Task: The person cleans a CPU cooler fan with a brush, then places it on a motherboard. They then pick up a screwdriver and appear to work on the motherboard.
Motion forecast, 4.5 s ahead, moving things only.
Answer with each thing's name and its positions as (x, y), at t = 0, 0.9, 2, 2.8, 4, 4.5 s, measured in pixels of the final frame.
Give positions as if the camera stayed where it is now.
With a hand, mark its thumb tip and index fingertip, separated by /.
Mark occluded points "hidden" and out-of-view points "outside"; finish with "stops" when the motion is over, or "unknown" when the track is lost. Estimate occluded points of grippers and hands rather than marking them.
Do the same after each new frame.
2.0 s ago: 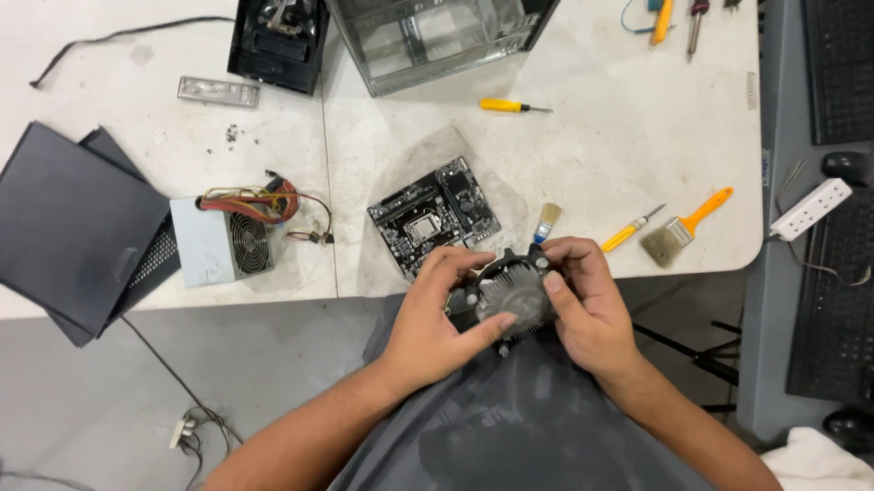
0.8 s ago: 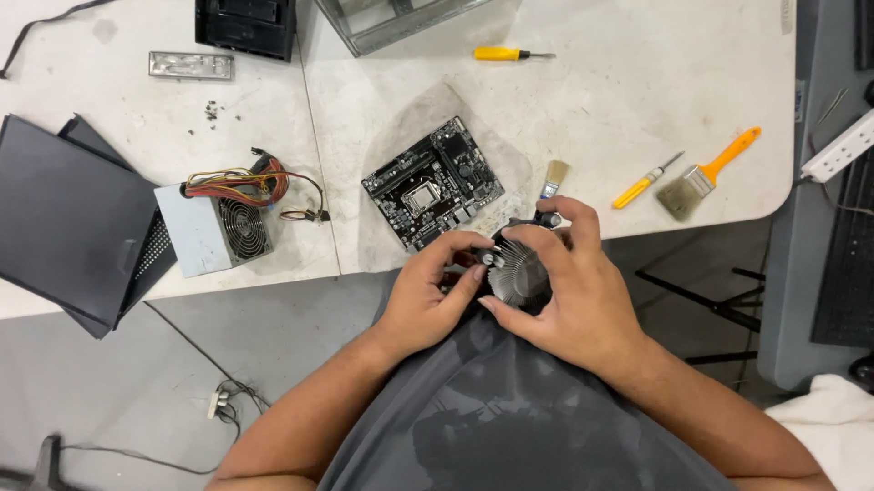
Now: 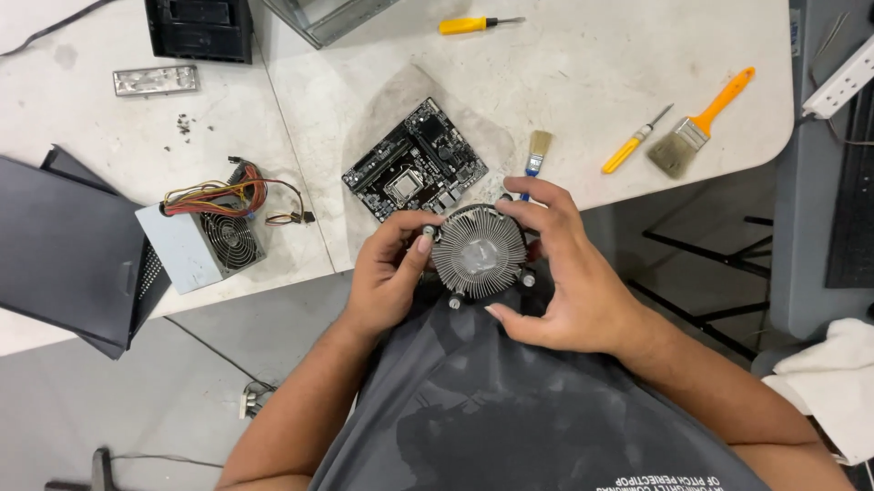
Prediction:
round CPU cooler with finned heatsink and black fan frame: (479, 252) (463, 261) (473, 260) (480, 272) (474, 278) (483, 272)
left hand: (427, 238)/(439, 221) (438, 244)/(421, 241) (436, 283)/(433, 258) (440, 302)/(438, 284) (449, 267)/(427, 262) (441, 255)/(437, 253)
right hand: (488, 311)/(498, 207) (497, 275)/(490, 215) (453, 306)/(444, 228) (470, 312)/(449, 252) (527, 261)/(512, 256) (569, 226)/(520, 190)

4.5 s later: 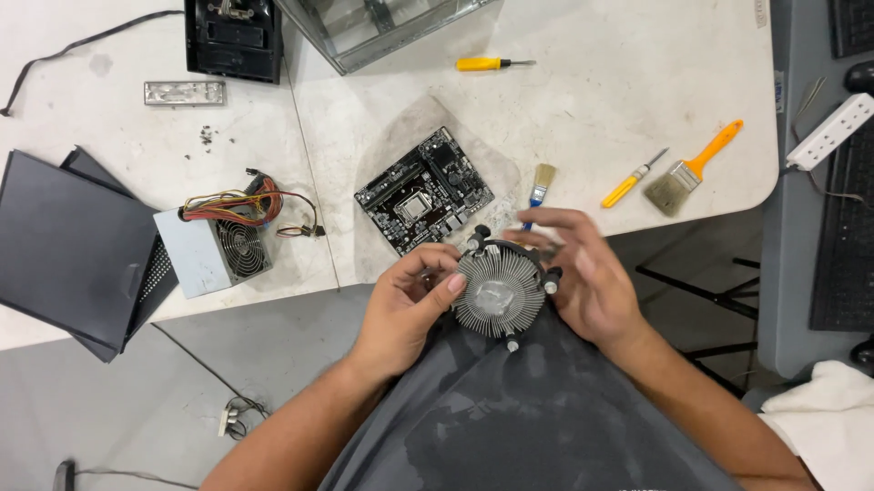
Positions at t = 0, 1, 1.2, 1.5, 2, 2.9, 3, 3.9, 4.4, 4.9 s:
round CPU cooler with finned heatsink and black fan frame: (498, 289) (530, 281) (526, 283) (525, 278) (537, 278) (540, 285) (538, 287) (536, 272) (541, 280) (539, 285)
left hand: (460, 271)/(455, 270) (493, 276)/(484, 277) (493, 272)/(488, 268) (478, 262)/(480, 262) (496, 254)/(494, 254) (504, 259)/(501, 269) (503, 257)/(500, 266) (492, 249)/(496, 252) (501, 252)/(501, 262) (502, 259)/(495, 266)
right hand: (581, 250)/(535, 216) (543, 236)/(493, 233) (545, 240)/(493, 240) (551, 229)/(497, 228) (541, 220)/(497, 217) (559, 228)/(508, 205) (559, 229)/(508, 214) (564, 220)/(516, 201) (569, 226)/(523, 208) (569, 238)/(525, 218)

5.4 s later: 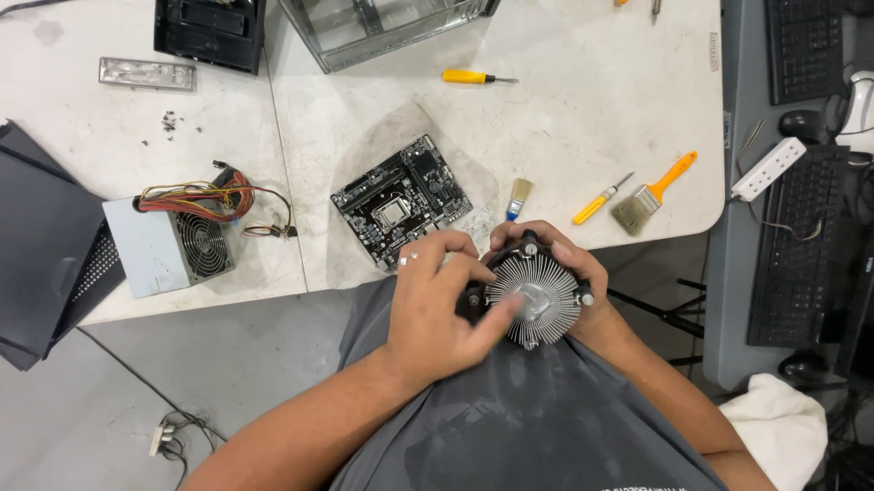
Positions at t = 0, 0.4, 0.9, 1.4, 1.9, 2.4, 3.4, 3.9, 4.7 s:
left hand: (522, 303)/(486, 283) (543, 348)/(499, 260) (534, 340)/(502, 258) (540, 339)/(499, 255) (537, 332)/(507, 250) (551, 349)/(517, 254) (541, 331)/(500, 251) (535, 331)/(495, 252) (550, 347)/(516, 254)

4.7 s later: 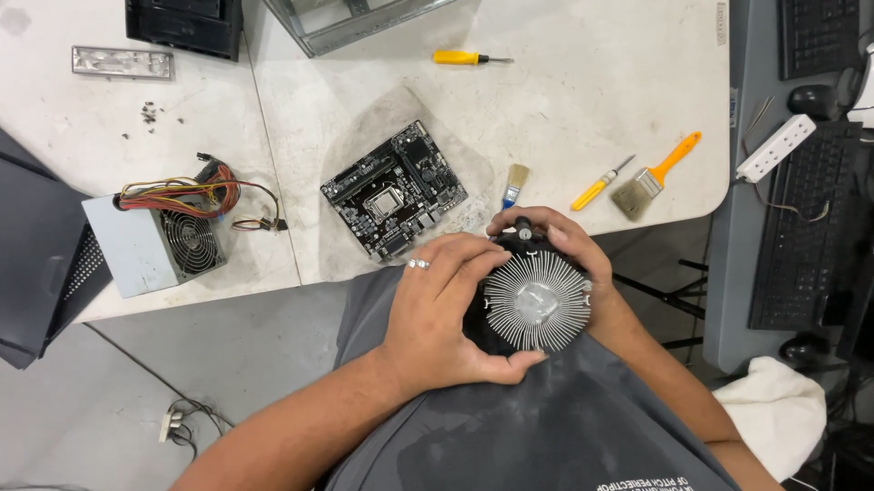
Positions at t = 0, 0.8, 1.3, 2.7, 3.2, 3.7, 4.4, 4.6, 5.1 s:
right hand: (550, 232)/(506, 225) (549, 238)/(505, 229) (556, 238)/(519, 231) (552, 240)/(516, 230) (552, 243)/(512, 234) (556, 243)/(520, 234) (558, 246)/(516, 236) stops

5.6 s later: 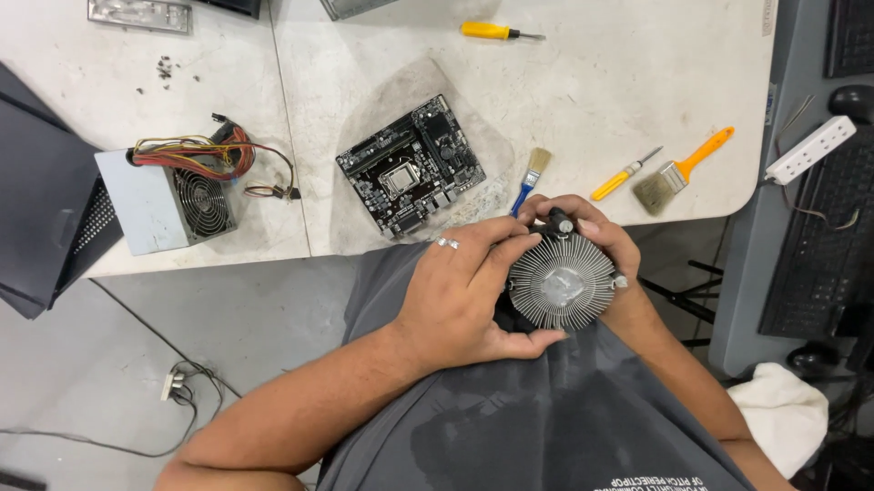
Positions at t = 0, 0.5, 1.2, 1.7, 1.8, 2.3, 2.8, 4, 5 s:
round CPU cooler with finned heatsink and black fan frame: (560, 281) (553, 272) (548, 273) (549, 278) (545, 277) (545, 264) (539, 252) (537, 257) (528, 253)
left hand: (564, 331)/(534, 238) (555, 325)/(532, 225) (555, 328)/(525, 233) (567, 352)/(536, 235) (571, 338)/(532, 225) (567, 306)/(528, 211) (569, 287)/(531, 207) (557, 297)/(536, 224) (547, 291)/(518, 228)
right hand: (585, 228)/(544, 218) (580, 221)/(537, 200) (602, 293)/(566, 211) (594, 310)/(561, 218) (592, 307)/(559, 216) (589, 276)/(551, 206) (583, 262)/(543, 200) (568, 279)/(564, 205) (567, 273)/(576, 256)

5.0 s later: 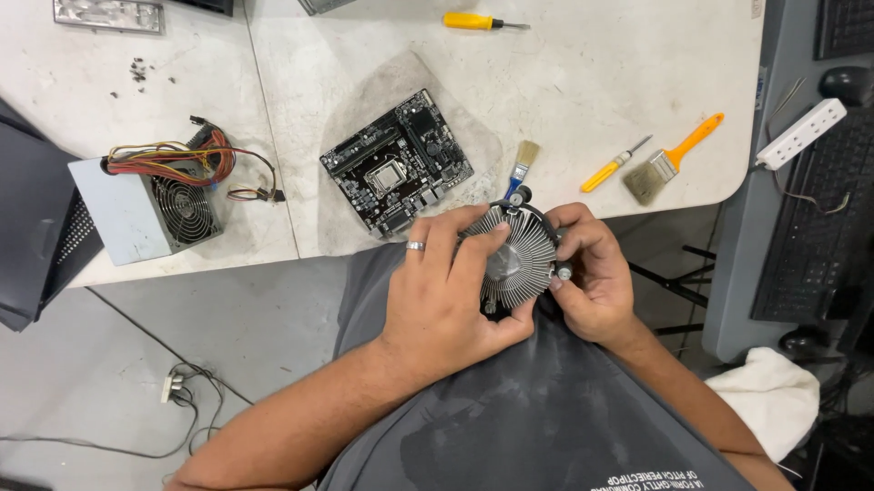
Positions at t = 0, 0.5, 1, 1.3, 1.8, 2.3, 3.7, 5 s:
round CPU cooler with finned heatsink and black fan frame: (512, 254) (512, 253) (516, 254) (515, 254) (525, 256) (527, 254) (544, 207) (560, 227)
left hand: (532, 291)/(500, 230) (530, 290)/(501, 231) (529, 294)/(505, 230) (526, 294)/(506, 231) (534, 315)/(497, 216) (499, 277)/(484, 204) (528, 272)/(525, 252) (540, 281)/(534, 278)
right hand: (553, 272)/(561, 255) (551, 272)/(565, 257) (554, 274)/(561, 261) (553, 274)/(561, 262) (568, 279)/(580, 243) (570, 269)/(585, 231) (543, 250)/(596, 186) (556, 270)/(617, 209)

